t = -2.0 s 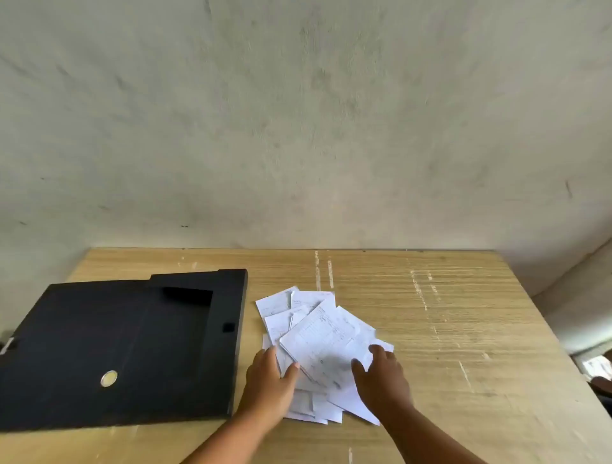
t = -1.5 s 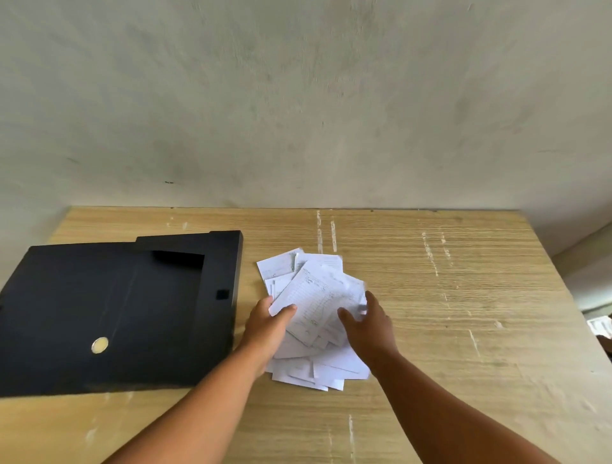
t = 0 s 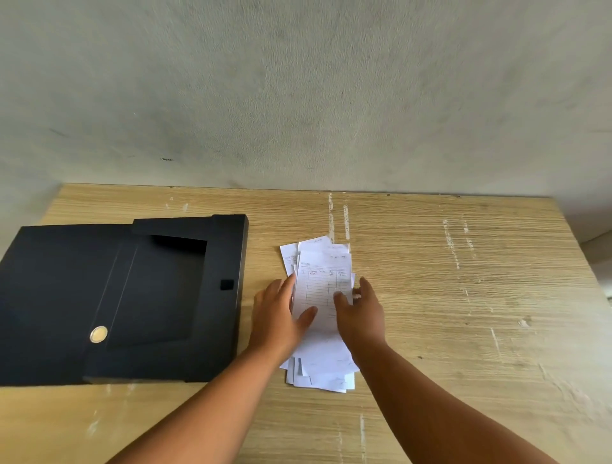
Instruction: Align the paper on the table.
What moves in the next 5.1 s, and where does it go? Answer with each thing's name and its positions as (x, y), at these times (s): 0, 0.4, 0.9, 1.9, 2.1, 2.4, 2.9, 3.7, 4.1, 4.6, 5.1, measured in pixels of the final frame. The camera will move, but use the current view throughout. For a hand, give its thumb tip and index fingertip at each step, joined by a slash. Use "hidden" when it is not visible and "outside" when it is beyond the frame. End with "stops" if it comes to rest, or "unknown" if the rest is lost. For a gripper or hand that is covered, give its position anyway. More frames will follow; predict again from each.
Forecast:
stack of white paper slips: (321, 316) (322, 313) (317, 310) (332, 279) (337, 241) (335, 290) (330, 304) (334, 249) (332, 251) (330, 278) (333, 256)
left hand: (316, 303)/(293, 269) (315, 335)/(295, 289) (317, 337)/(295, 290) (314, 293)/(308, 285) (313, 268)/(309, 261) (317, 283)/(313, 275) (311, 280)/(309, 273) (324, 263)/(313, 252) (319, 272)/(311, 259) (321, 289)/(311, 272) (319, 274)/(311, 259)
right hand: (338, 292)/(351, 281) (317, 311)/(351, 293) (316, 304)/(344, 293) (355, 290)/(348, 288) (360, 271)/(356, 274) (352, 288)/(354, 282) (345, 290)/(358, 277) (348, 274)/(352, 265) (349, 281)/(349, 284) (346, 290)/(347, 285) (350, 277)/(355, 274)

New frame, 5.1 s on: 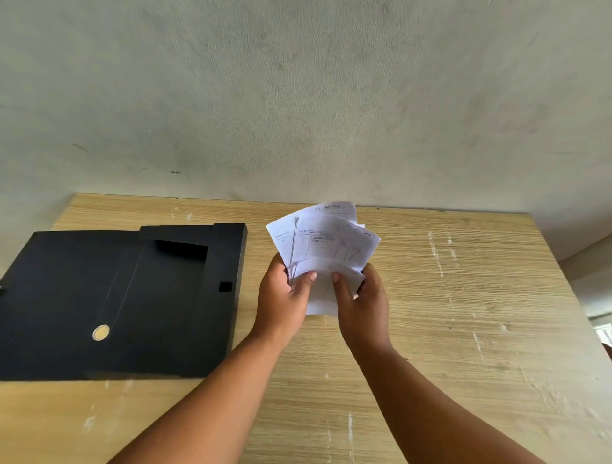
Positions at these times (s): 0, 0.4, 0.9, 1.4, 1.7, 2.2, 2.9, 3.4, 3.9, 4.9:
stack of white paper slips: (323, 257) (320, 283) (320, 292) (315, 302) (317, 305) (320, 303) (328, 287) (322, 302) (322, 302) (324, 297)
left hand: (311, 274)/(303, 260) (314, 298)/(302, 278) (315, 280)/(305, 270) (303, 259)/(302, 267) (315, 289)/(310, 273) (299, 293)/(291, 279) (303, 294)/(302, 287) (302, 301)/(297, 290) (291, 276)/(297, 290) (300, 294)/(298, 286)
right hand: (338, 276)/(342, 273) (329, 304)/(336, 289) (334, 288)/(341, 282) (347, 266)/(337, 276) (338, 282)/(337, 279) (349, 313)/(346, 310) (355, 283)/(351, 272) (345, 308)/(345, 299) (358, 287)/(348, 298) (353, 307)/(351, 299)

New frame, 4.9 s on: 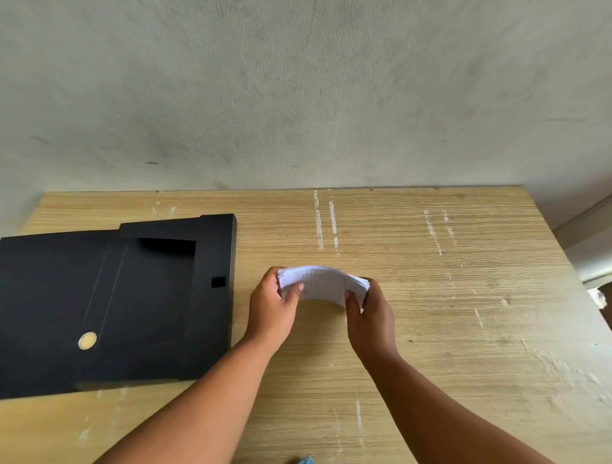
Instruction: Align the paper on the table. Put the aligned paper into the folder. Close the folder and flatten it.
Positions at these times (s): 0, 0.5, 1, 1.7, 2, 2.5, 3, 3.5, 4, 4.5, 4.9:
stack of white paper slips: (323, 285) (325, 289) (290, 280) (136, 274) (134, 286) (170, 287) (163, 288) (163, 288) (163, 288) (163, 288) hidden
black box folder: (108, 307) (108, 307) (108, 307) (108, 307) (108, 307) (108, 307) (108, 307) (108, 307) (82, 306) (124, 290) (193, 286)
left hand: (298, 284)/(295, 275) (296, 292)/(293, 287) (273, 287)/(268, 274) (135, 284)/(136, 271) (128, 291)/(123, 274) (181, 287)/(175, 286) (163, 287)/(157, 283) outside outside outside/(40, 240) (128, 300)/(131, 265)
right hand: (354, 293)/(352, 285) (353, 303)/(349, 293) (311, 306)/(309, 295) (187, 294)/(184, 292) (210, 292)/(230, 284) (214, 294)/(236, 280) (216, 295)/(238, 279) (33, 339)/(57, 310) outside/(39, 307) outside (186, 245)/(197, 250)

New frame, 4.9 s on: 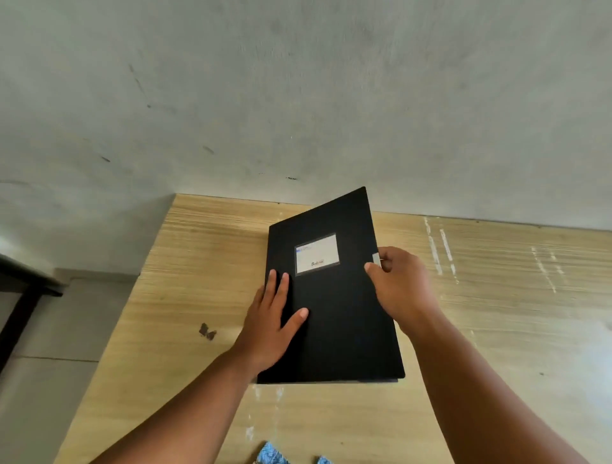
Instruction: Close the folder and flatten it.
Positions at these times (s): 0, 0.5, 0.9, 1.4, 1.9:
black box folder: (330, 298) (326, 304) (325, 304) (392, 289) (400, 277)
left hand: (307, 307)/(285, 273) (309, 320)/(289, 283) (311, 319)/(291, 281) (389, 303)/(367, 261) (394, 285)/(372, 248)
right hand: (372, 263)/(372, 268) (362, 311)/(378, 283) (363, 320)/(378, 286) (437, 309)/(450, 280) (443, 294)/(454, 266)

